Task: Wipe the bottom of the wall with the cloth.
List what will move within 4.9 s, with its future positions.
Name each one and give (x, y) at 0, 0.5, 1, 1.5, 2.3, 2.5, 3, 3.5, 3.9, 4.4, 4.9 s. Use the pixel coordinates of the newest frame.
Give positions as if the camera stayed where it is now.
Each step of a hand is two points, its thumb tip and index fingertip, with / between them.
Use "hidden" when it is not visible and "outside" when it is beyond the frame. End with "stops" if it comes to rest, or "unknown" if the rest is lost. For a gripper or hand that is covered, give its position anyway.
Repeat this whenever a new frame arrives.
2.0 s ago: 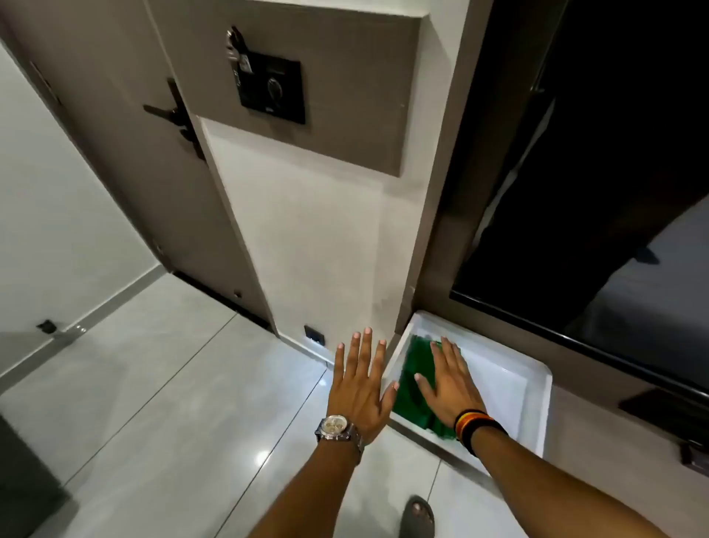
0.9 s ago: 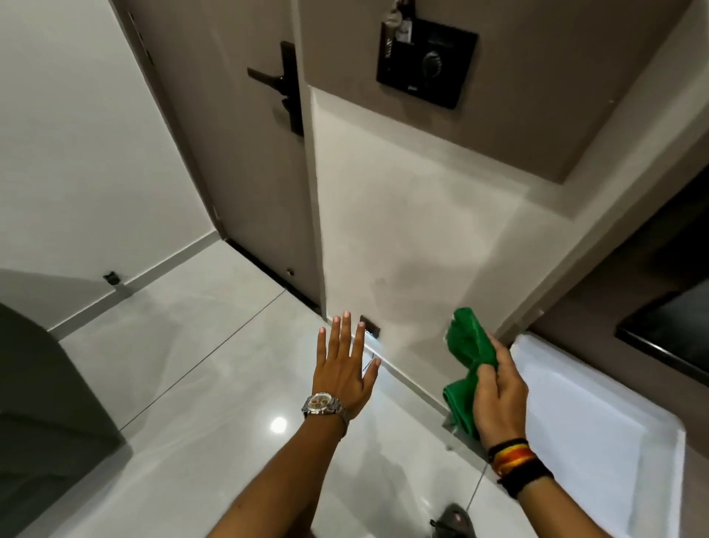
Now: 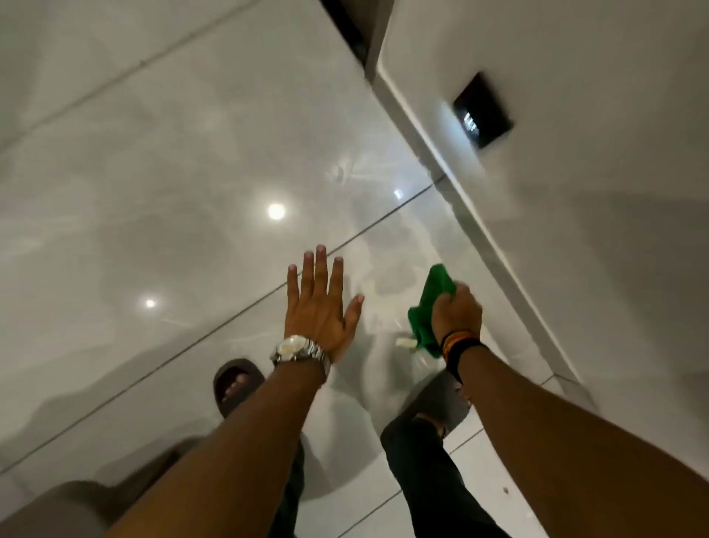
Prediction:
green cloth: (432, 308) (402, 266) (461, 265) (424, 203) (379, 150) (406, 175) (396, 163) (431, 214) (453, 267) (403, 175) (401, 166)
left hand: (359, 296)/(336, 254) (340, 225)/(324, 195) (345, 197)/(330, 165) stops
right hand: (450, 298)/(451, 288) (379, 266)/(397, 245) (444, 264)/(455, 242) (410, 211)/(415, 187) (370, 161)/(366, 136) (396, 187)/(398, 162) (390, 168)/(389, 145) (419, 219)/(422, 201) (440, 269)/(447, 248) (396, 179)/(395, 159) (399, 175)/(395, 153)

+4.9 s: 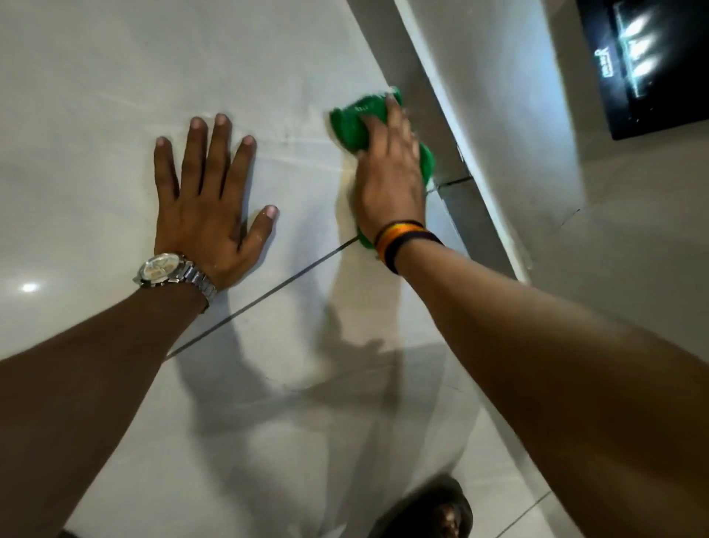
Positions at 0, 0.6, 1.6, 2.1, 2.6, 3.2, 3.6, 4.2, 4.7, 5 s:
green cloth: (381, 146) (383, 225) (417, 239) (321, 93) (309, 32) (343, 108) (464, 330) (409, 217) (309, 111) (374, 237)
left hand: (267, 203)/(238, 132) (267, 202)/(236, 130) (267, 199)/(236, 130) (265, 202)/(237, 130) (268, 203)/(240, 132) (266, 204)/(239, 132) (269, 203)/(238, 130) (267, 204)/(238, 131) (255, 198)/(241, 133) (251, 194)/(236, 129)
right hand: (376, 163)/(371, 120) (390, 231)/(396, 179) (409, 260)/(425, 212) (317, 114)/(321, 65) (267, 12)/outside (314, 118)/(335, 62) (440, 340)/(466, 301) (388, 225)/(413, 182) (295, 131)/(297, 71) (352, 254)/(364, 204)

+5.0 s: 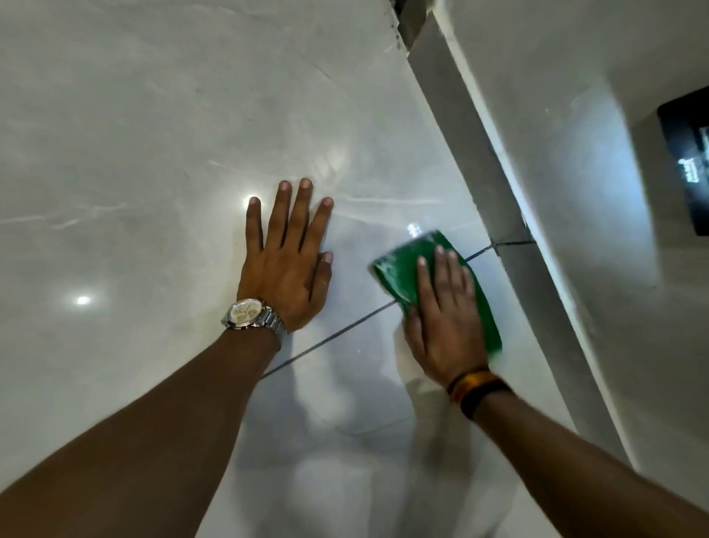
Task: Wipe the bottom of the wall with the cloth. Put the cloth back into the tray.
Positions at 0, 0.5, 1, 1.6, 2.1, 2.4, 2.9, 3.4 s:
green cloth: (432, 291) (412, 170) (465, 273) (468, 274) outside hidden hidden hidden
left hand: (323, 248)/(316, 192) (322, 250)/(311, 191) (324, 250)/(312, 191) (327, 278)/(307, 223) unknown
right hand: (410, 306)/(423, 259) (400, 171)/(424, 131) (452, 289)/(476, 250) (478, 293)/(482, 242) outside unknown

